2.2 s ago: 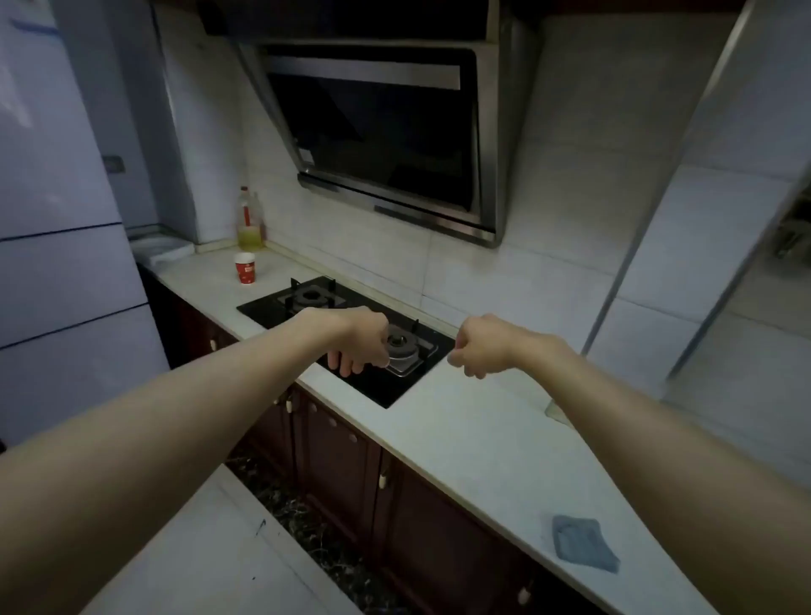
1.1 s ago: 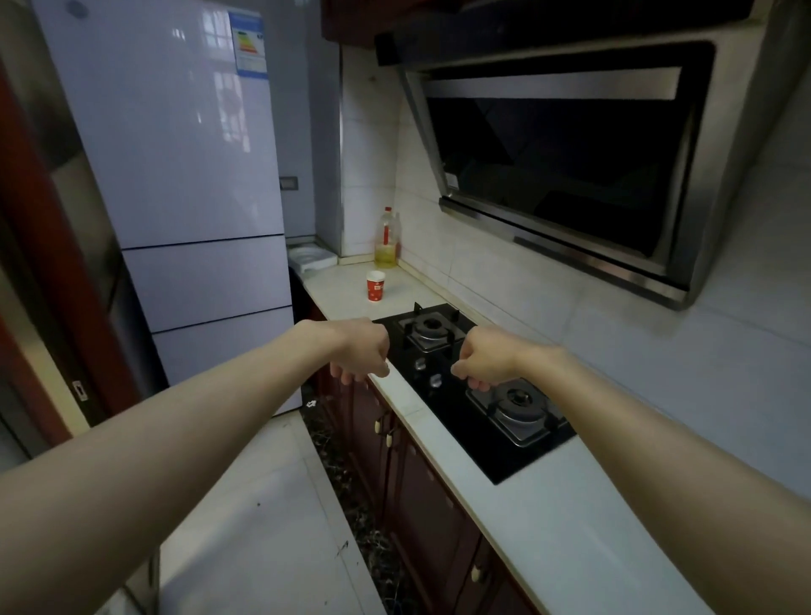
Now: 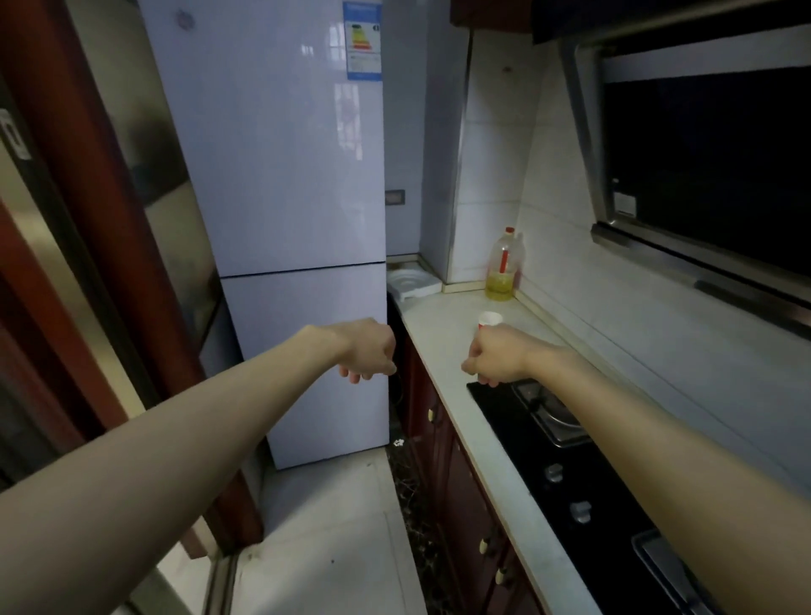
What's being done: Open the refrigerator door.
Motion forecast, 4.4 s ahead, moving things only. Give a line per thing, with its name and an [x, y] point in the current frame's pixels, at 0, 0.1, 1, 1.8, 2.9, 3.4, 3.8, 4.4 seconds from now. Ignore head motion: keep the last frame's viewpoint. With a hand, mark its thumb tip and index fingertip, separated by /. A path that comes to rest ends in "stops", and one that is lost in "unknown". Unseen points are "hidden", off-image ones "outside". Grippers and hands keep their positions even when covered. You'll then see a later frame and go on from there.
white upper refrigerator door: [279, 137] [279, 137] [279, 137] [279, 137] [248, 152] [251, 155] [252, 162] [274, 163]
left hand: [393, 365]/[379, 370] [390, 356]/[377, 362] [290, 291]/[279, 299] [239, 261]/[228, 272] [225, 249]/[211, 253] [220, 259]/[220, 255] [213, 261]/[217, 258] [228, 286]/[232, 284]
right hand: [468, 364]/[481, 381] [457, 348]/[469, 363] [347, 281]/[359, 291] [291, 246]/[301, 253] [200, 211]/[203, 210] [207, 220]/[204, 215] [199, 226]/[199, 222] [216, 261]/[218, 253]

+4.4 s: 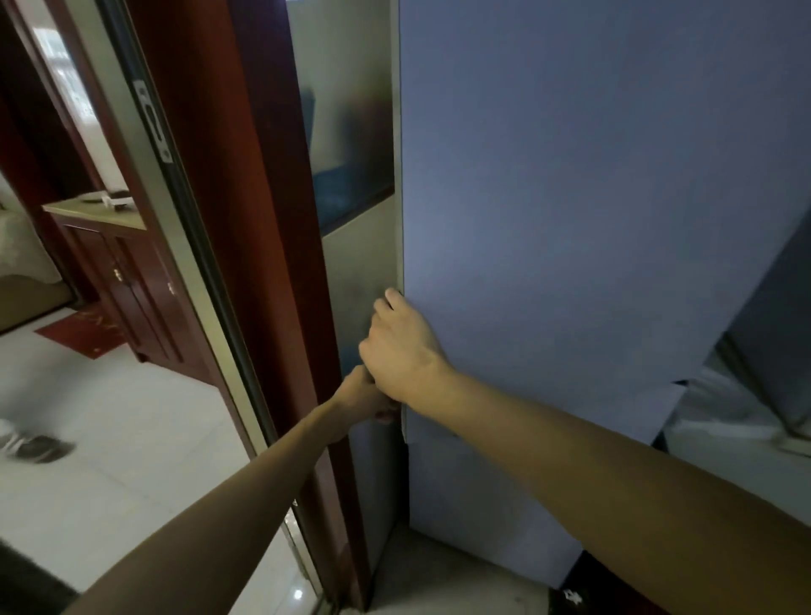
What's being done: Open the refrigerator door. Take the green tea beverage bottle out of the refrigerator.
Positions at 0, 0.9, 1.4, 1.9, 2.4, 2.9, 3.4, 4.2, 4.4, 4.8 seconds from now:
white upper refrigerator door: [570, 228] [720, 278] outside outside outside outside outside stops
left hand: [393, 397]/[401, 396] [454, 401]/[465, 403] [535, 453]/[550, 456] [564, 423]/[577, 424] [546, 404]/[542, 410] [533, 343]/[530, 352] [521, 274]/[521, 283] [578, 222]/[575, 229] [597, 207]/[593, 215] [643, 174]/[612, 159]
right hand: [383, 364]/[393, 345] [448, 417]/[455, 413] [570, 447]/[592, 465] [679, 445]/[668, 450] [698, 429]/[692, 437] [668, 363]/[654, 360] [606, 267]/[610, 273] [619, 220]/[626, 221] [624, 211]/[626, 210] [626, 197]/[634, 200]

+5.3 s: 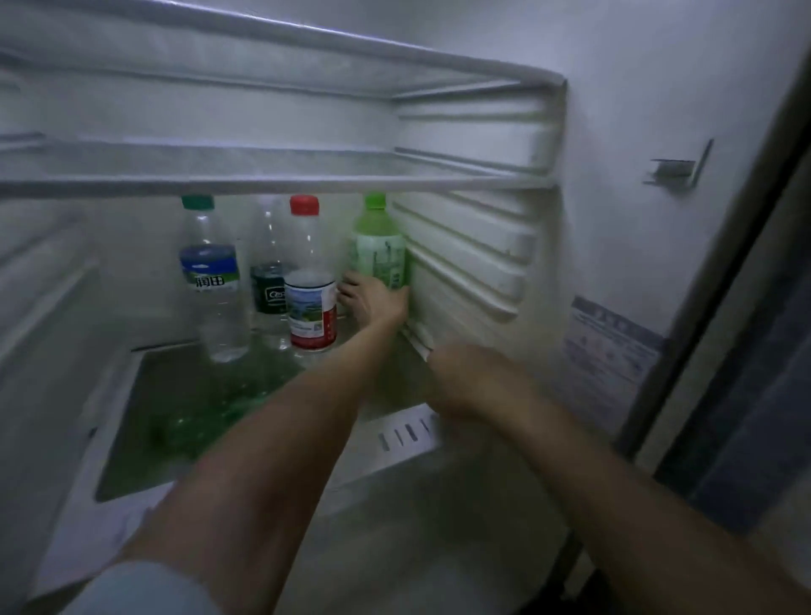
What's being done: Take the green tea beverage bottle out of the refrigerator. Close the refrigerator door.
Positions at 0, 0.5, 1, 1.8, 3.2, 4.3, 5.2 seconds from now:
white upper refrigerator door: [760, 425] [760, 425] [760, 425] [760, 425] [760, 425] outside hidden
green tea bottle: [378, 260] [387, 273] [399, 292] [379, 456] hidden hidden hidden
green bottle cap: [375, 200] [383, 207] [400, 218] [329, 329] hidden hidden hidden
left hand: [408, 285]/[344, 277] [420, 300]/[357, 285] [439, 322]/[368, 304] [422, 481]/[355, 436] unknown
right hand: [434, 380]/[436, 376] [433, 408]/[439, 400] [434, 412]/[436, 408] [470, 489]/[464, 473] unknown

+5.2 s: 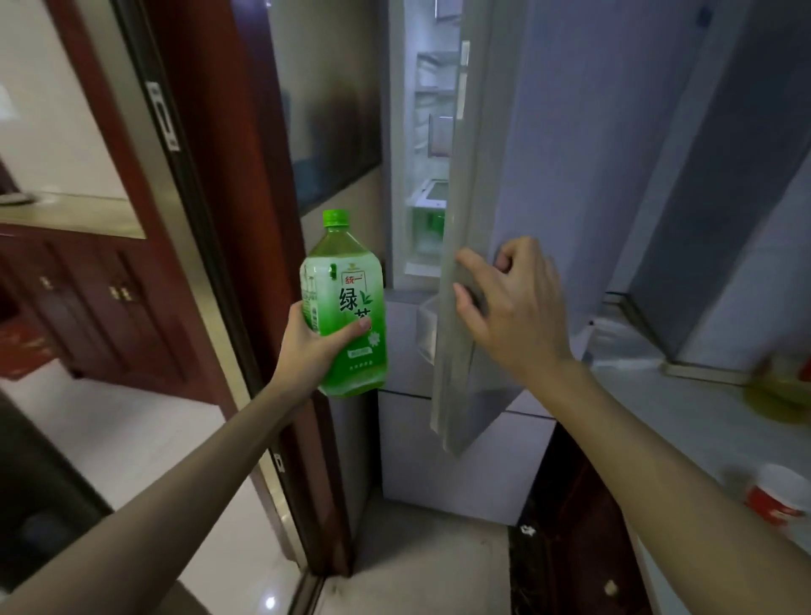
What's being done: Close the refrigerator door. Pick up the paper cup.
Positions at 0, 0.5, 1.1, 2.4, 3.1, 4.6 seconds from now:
white upper refrigerator door: [564, 184] [519, 184] [483, 166] [508, 203] [508, 203] hidden
green tea bottle: [345, 311] [325, 314] [370, 280] [550, 308] [715, 396] outside
red and white paper cup: [774, 496] [774, 496] [774, 496] [774, 496] [774, 496] outside
green bottle cap: [336, 219] [316, 225] [367, 219] [576, 255] [763, 349] outside
left hand: [368, 326]/[338, 305] [349, 328]/[308, 305] [387, 294]/[371, 283] [559, 324]/[541, 305] [730, 416]/[699, 383] outside
right hand: [467, 282]/[473, 262] [384, 241]/[382, 208] [442, 243]/[437, 224] [600, 355]/[603, 360] outside outside

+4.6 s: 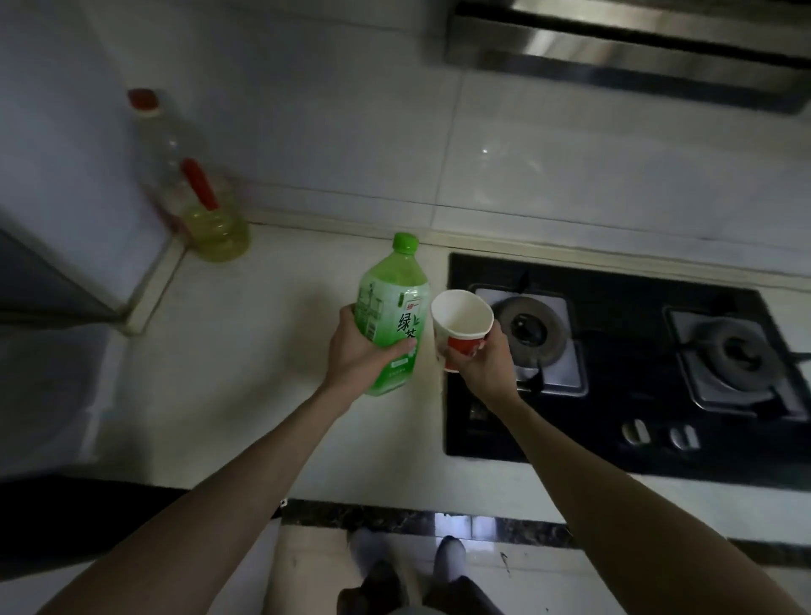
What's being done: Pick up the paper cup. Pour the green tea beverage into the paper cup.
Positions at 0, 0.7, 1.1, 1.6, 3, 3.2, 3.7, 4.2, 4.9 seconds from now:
green tea bottle: [392, 320] [682, 451] outside outside outside outside outside outside outside
red and white paper cup: [461, 328] [760, 496] outside outside outside outside outside outside outside
green bottle cap: [405, 242] [759, 379] outside outside outside outside outside outside outside
left hand: [416, 344]/[369, 312] [706, 499]/[647, 420] outside outside outside outside outside outside outside
right hand: [437, 349]/[472, 316] [728, 507]/[773, 480] outside outside outside outside outside outside outside

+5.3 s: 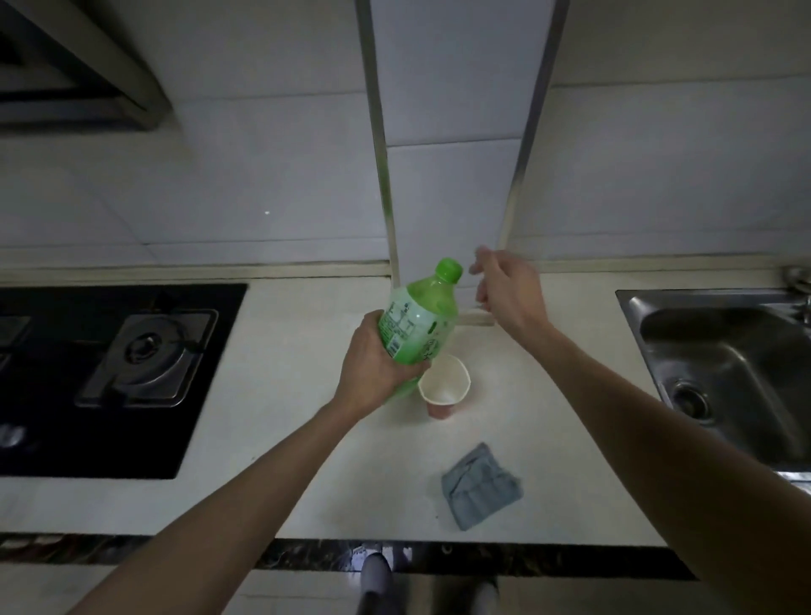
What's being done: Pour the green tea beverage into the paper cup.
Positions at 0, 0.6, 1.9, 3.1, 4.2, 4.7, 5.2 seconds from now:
green tea bottle: [414, 328] [358, 327] [353, 340] [366, 355] [371, 394] [372, 397] [364, 397]
green bottle cap: [449, 270] [393, 264] [417, 284] [428, 307] [484, 367] [487, 377] [482, 383]
left hand: [432, 365]/[393, 320] [367, 364]/[339, 303] [361, 379]/[345, 312] [374, 395]/[360, 328] [378, 426]/[370, 371] [379, 424]/[373, 368] [373, 422]/[365, 365]
right hand: [482, 247]/[472, 274] [380, 238]/[417, 267] [394, 281]/[417, 286] [406, 300]/[421, 297] [478, 369]/[481, 361] [480, 381]/[483, 372] [478, 388]/[481, 381]

